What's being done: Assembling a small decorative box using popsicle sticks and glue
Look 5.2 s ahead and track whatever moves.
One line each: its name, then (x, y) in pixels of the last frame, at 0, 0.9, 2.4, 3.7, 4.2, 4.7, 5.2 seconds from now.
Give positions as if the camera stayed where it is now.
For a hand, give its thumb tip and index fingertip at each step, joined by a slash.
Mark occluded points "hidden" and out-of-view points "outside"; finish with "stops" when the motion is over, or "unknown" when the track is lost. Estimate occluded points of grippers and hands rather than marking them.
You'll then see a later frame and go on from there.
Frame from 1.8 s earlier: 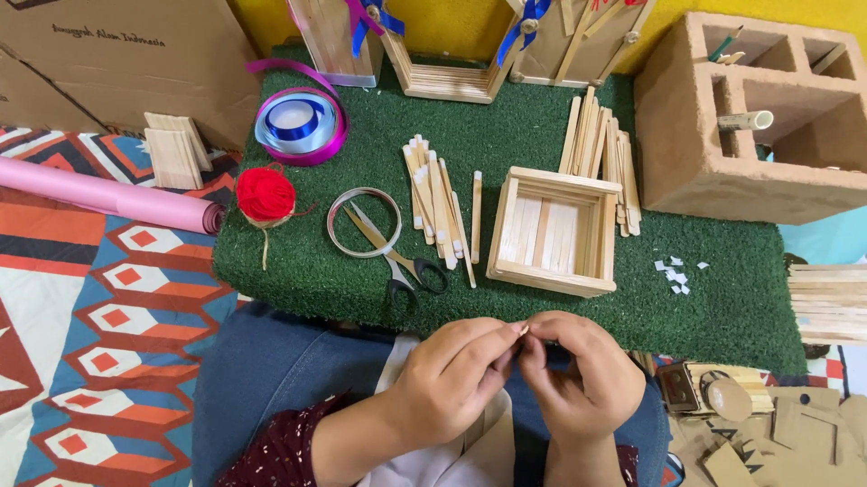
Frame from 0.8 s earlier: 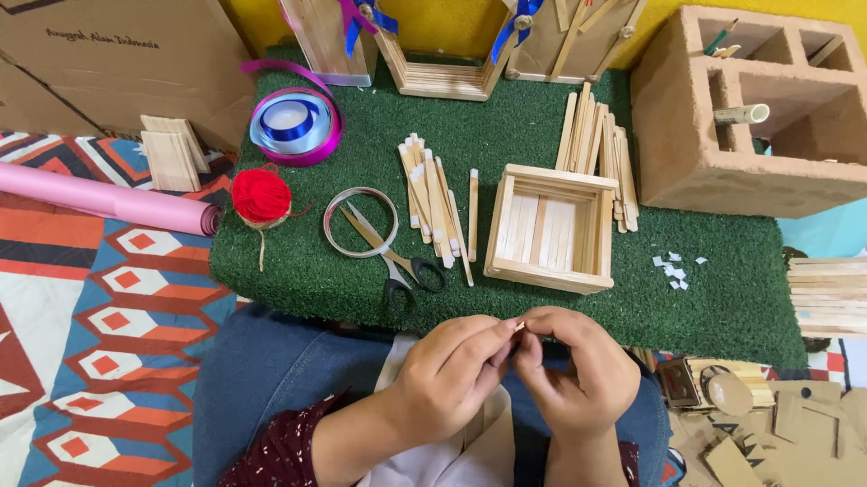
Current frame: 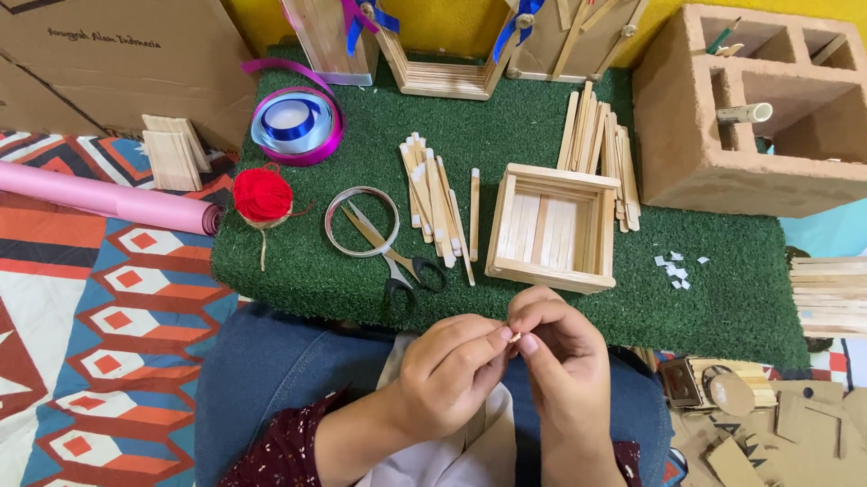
popsicle stick with taped ends: (508, 346) (497, 343) (509, 336) (486, 320) (467, 320) (471, 325) (505, 340)
left hand: (506, 344)/(506, 333) (501, 341)/(498, 324) (506, 344)/(511, 326) (499, 354)/(489, 355) (489, 369)/(483, 369) (492, 371)/(483, 380) (505, 348)/(480, 345)
right hand: (516, 343)/(516, 333) (515, 334)/(527, 323) (518, 338)/(521, 331) (509, 373)/(504, 359) (495, 389)/(499, 377) (497, 397)/(502, 383) (550, 349)/(548, 337)

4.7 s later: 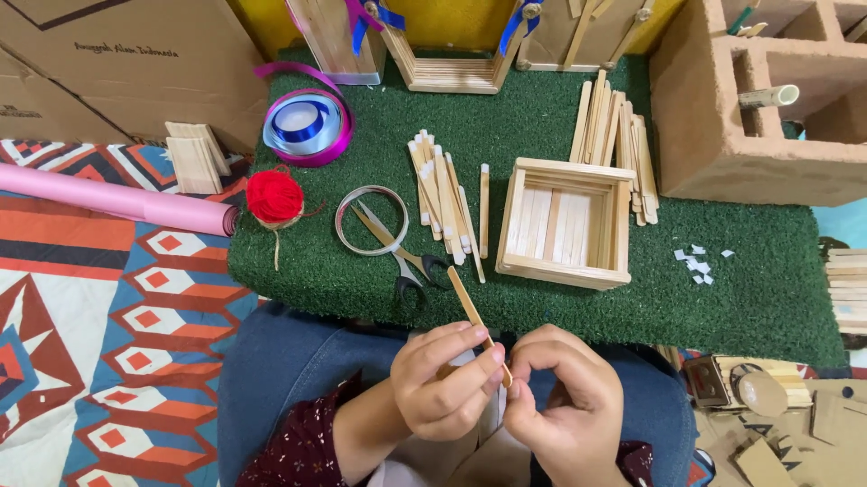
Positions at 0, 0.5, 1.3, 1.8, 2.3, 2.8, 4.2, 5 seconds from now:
popsicle stick with taped ends: (481, 326) (515, 340) (488, 304) (475, 277) (458, 299) (463, 327) (471, 328) (457, 319)
left hand: (503, 372)/(494, 382) (517, 349)/(490, 346) (462, 289)/(446, 275) (509, 317)/(505, 306) (498, 317)/(493, 303) (497, 328)/(490, 317) (498, 331)/(490, 321) (495, 326)/(481, 327)
right hand: (509, 399)/(513, 385) (563, 350)/(561, 338) (651, 296)/(650, 279) (535, 327)/(538, 312) (516, 320)/(520, 311) (514, 326)/(517, 317) (511, 326)/(512, 312) (505, 328)/(516, 318)

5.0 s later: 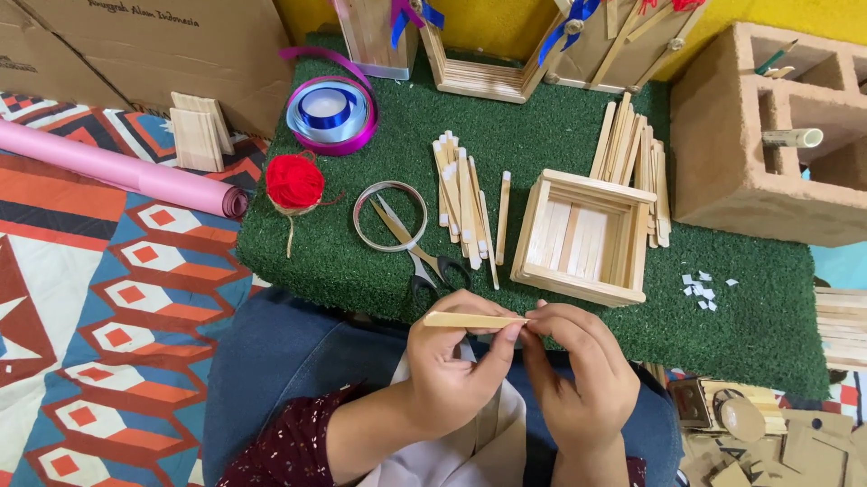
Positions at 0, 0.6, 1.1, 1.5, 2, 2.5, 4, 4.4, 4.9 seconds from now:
popsicle stick with taped ends: (475, 321) (463, 331) (466, 345) (475, 338) (466, 346) (468, 353) (478, 366) (506, 382) (479, 350)
left hand: (516, 332)/(503, 331) (512, 337)/(511, 326) (516, 343)/(511, 339) (516, 341)/(514, 332) (515, 344)/(509, 340) (515, 344)/(504, 345) (519, 347)/(512, 342) (531, 363)/(523, 353) (520, 348)/(511, 340)

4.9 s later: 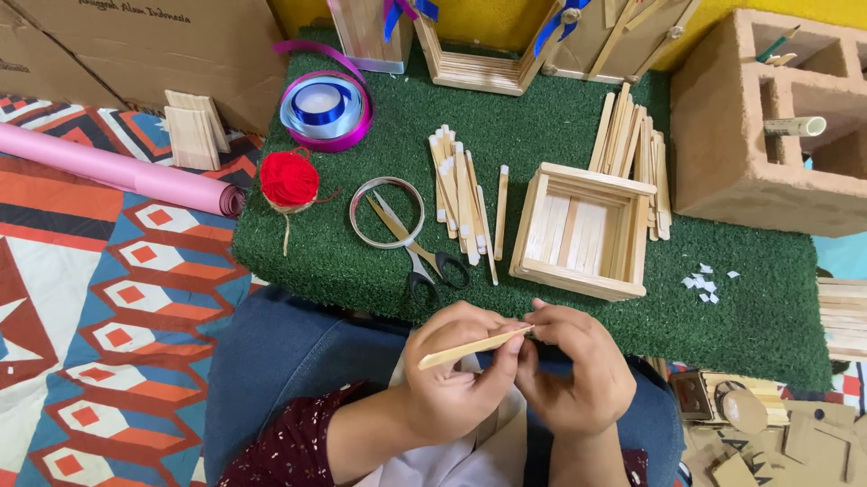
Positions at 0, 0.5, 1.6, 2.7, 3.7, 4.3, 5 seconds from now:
popsicle stick with taped ends: (475, 346) (474, 354) (462, 331) (457, 293) (566, 277) (590, 287) (587, 274)
small white tape backing scrap: (530, 329) (528, 327) (522, 319) (535, 303) (736, 275) hidden hidden
left hand: (517, 345)/(508, 337) (515, 343)/(504, 343) (509, 335)/(506, 322) (503, 317)/(499, 310) (507, 279)/(514, 268) (528, 285)/(523, 235) (530, 271)/(537, 243)
right hand: (520, 338)/(536, 330) (517, 332)/(534, 332) (522, 336)/(544, 321) (544, 312)/(544, 308) (733, 285)/(736, 266) (655, 308)/(661, 287) (648, 300)/(653, 279)

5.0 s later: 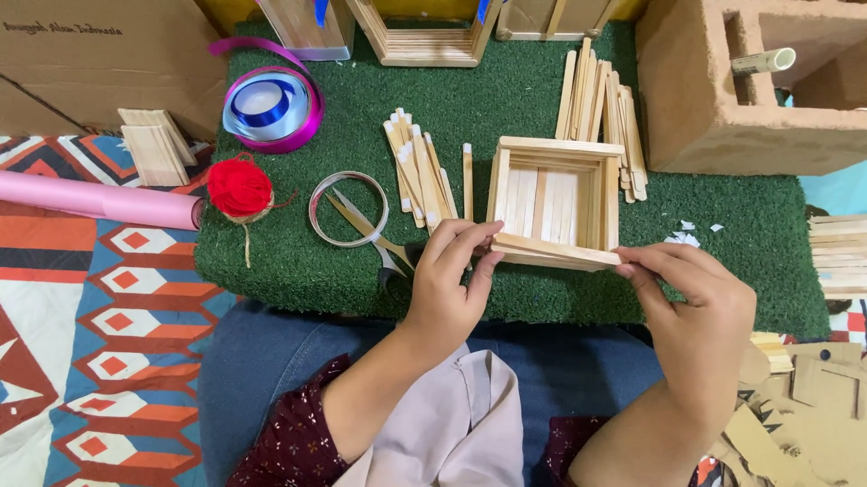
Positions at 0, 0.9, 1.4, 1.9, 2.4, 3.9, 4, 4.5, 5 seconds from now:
popsicle stick with taped ends: (557, 250) (554, 253) (564, 243) (562, 246) (560, 251) (551, 272) (552, 272) (556, 270) (547, 271)
square popsicle stick box: (554, 203) (554, 203) (559, 217) (556, 222) stops
left hand: (497, 255)/(499, 225) (493, 252)/(500, 238) (490, 247)/(495, 222) (489, 247)/(495, 229) (488, 249)/(496, 234) (494, 277)/(495, 265) (492, 277)/(494, 265) (491, 273)/(498, 252) (483, 277)/(501, 257)
right hand: (624, 269)/(626, 247) (613, 276)/(621, 233) (629, 262)/(632, 245) (625, 262)/(631, 248) (626, 266)/(630, 251) (618, 286)/(617, 269) (613, 284)/(609, 268) (637, 268)/(625, 245) (613, 271)/(612, 260)

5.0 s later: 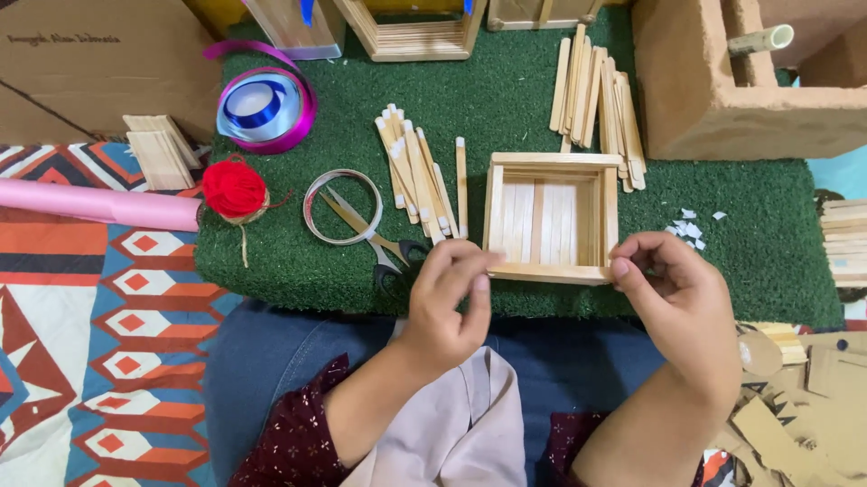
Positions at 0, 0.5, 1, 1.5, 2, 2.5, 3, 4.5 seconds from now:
popsicle stick with taped ends: hidden hidden (419, 180) (462, 326) (484, 311) (488, 312) (492, 316) (494, 327)
left hand: (483, 277)/(500, 257) (489, 286)/(494, 263) (414, 211)/(405, 207) (445, 346)/(439, 338) (488, 317)/(494, 306) (491, 317)/(499, 307) (499, 323)/(501, 312) (497, 331)/(500, 321)
right hand: (619, 269)/(617, 257) (617, 262)/(623, 259) (673, 235)/(676, 242) (489, 328)/(491, 309) (510, 324)/(516, 309) (508, 317)/(508, 305) (514, 321)/(512, 301) (515, 334)/(509, 318)

